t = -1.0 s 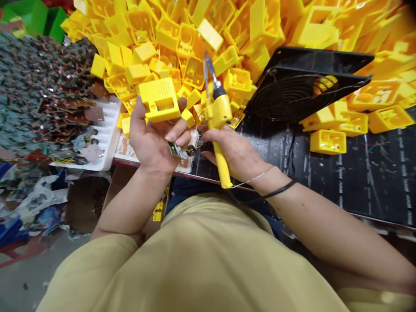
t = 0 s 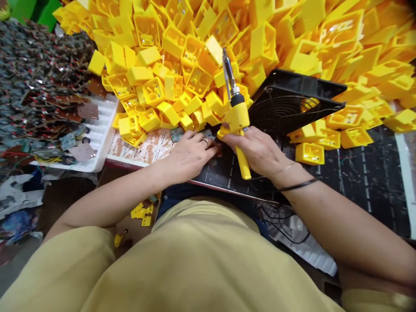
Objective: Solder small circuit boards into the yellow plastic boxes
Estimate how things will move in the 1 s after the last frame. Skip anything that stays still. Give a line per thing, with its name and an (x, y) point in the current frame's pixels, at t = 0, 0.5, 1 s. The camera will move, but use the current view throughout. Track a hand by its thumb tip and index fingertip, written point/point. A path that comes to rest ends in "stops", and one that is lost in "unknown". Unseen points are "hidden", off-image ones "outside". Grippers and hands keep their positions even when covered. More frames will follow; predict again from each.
yellow soldering gun: (237, 117) (276, 149) (295, 147)
yellow plastic box: (224, 133) (247, 165) (247, 165)
left hand: (211, 155)/(217, 151) (198, 170)/(201, 174) (198, 163)/(204, 169)
right hand: (232, 145)/(221, 140) (250, 184)/(251, 172) (243, 184)/(263, 165)

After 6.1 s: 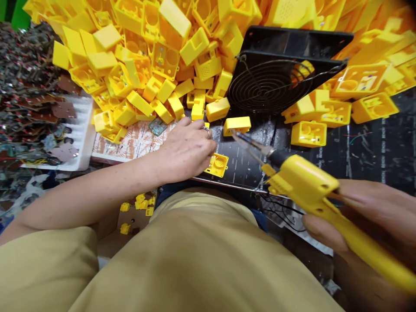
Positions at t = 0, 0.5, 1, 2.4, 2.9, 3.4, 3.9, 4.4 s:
yellow soldering gun: hidden (243, 106) (247, 124) (228, 124) (247, 147) (271, 175) (241, 174) (252, 175)
yellow plastic box: (217, 165) (219, 165) (203, 174) stops
yellow plastic box: hidden (197, 131) (202, 136) (211, 148) stops
yellow plastic box: (237, 126) (231, 128) (228, 147) hidden (242, 144) stops
left hand: (209, 154)/(202, 156) (214, 176)/(220, 160) (194, 129)/(186, 124) (179, 128)/(186, 131) (195, 143)/(195, 148) (199, 140)/(196, 143) (202, 140)/(197, 143) (202, 141)/(199, 144)

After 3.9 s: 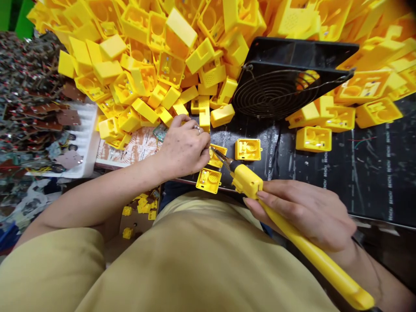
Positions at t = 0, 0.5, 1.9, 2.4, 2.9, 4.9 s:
yellow soldering gun: (248, 181) (259, 182) hidden hidden (283, 143) (253, 147)
yellow plastic box: (248, 149) (248, 149) (248, 149) (248, 149) (245, 151) (227, 162)
left hand: (206, 146)/(201, 149) (207, 147)/(203, 150) (204, 155)/(198, 158) (191, 151)/(199, 145) (177, 171)/(190, 143) unknown
right hand: (247, 198)/(256, 201) (262, 196)/(266, 201) unknown

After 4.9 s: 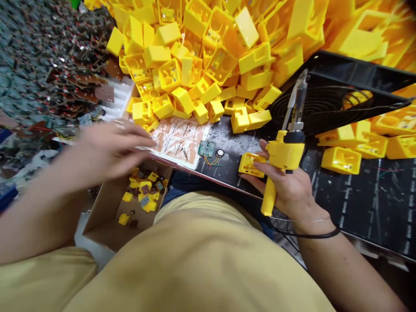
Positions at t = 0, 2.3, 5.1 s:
yellow soldering gun: (286, 154) (299, 198) hidden
yellow plastic box: (252, 165) (237, 166) (237, 166)
right hand: (246, 175)/(251, 167) (300, 218)/(306, 216) unknown

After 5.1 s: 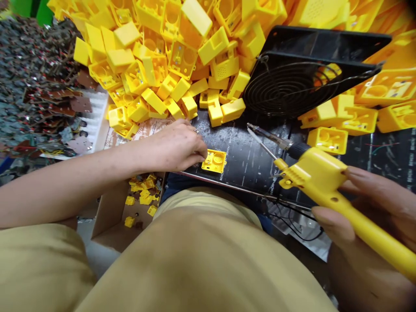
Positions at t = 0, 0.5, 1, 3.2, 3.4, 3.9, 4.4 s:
yellow soldering gun: hidden (280, 197) (251, 193) hidden (294, 145) (241, 150) (262, 145)
yellow plastic box: hidden hidden hidden (203, 150) (194, 155) (197, 143) (212, 149)
yellow plastic box: hidden hidden hidden (228, 143) (226, 142) (223, 163) (234, 161)
left hand: (200, 157)/(199, 161) (203, 158)/(200, 163) (203, 159)/(200, 162) (206, 159)/(220, 141) (193, 167)/(201, 136) (195, 156)/(195, 133) (223, 109)/(217, 104)

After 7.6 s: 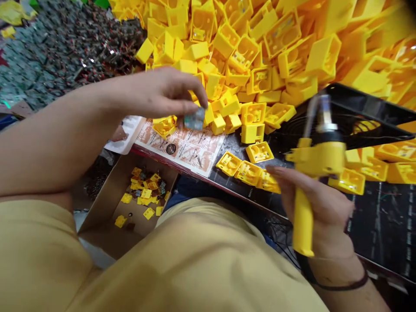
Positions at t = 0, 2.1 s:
yellow soldering gun: (320, 159) (285, 172)
yellow plastic box: (268, 181) (263, 190)
left hand: (200, 115)/(198, 110) (176, 176)/(172, 175)
right hand: (270, 182)/(272, 168) (249, 189)/(256, 179)

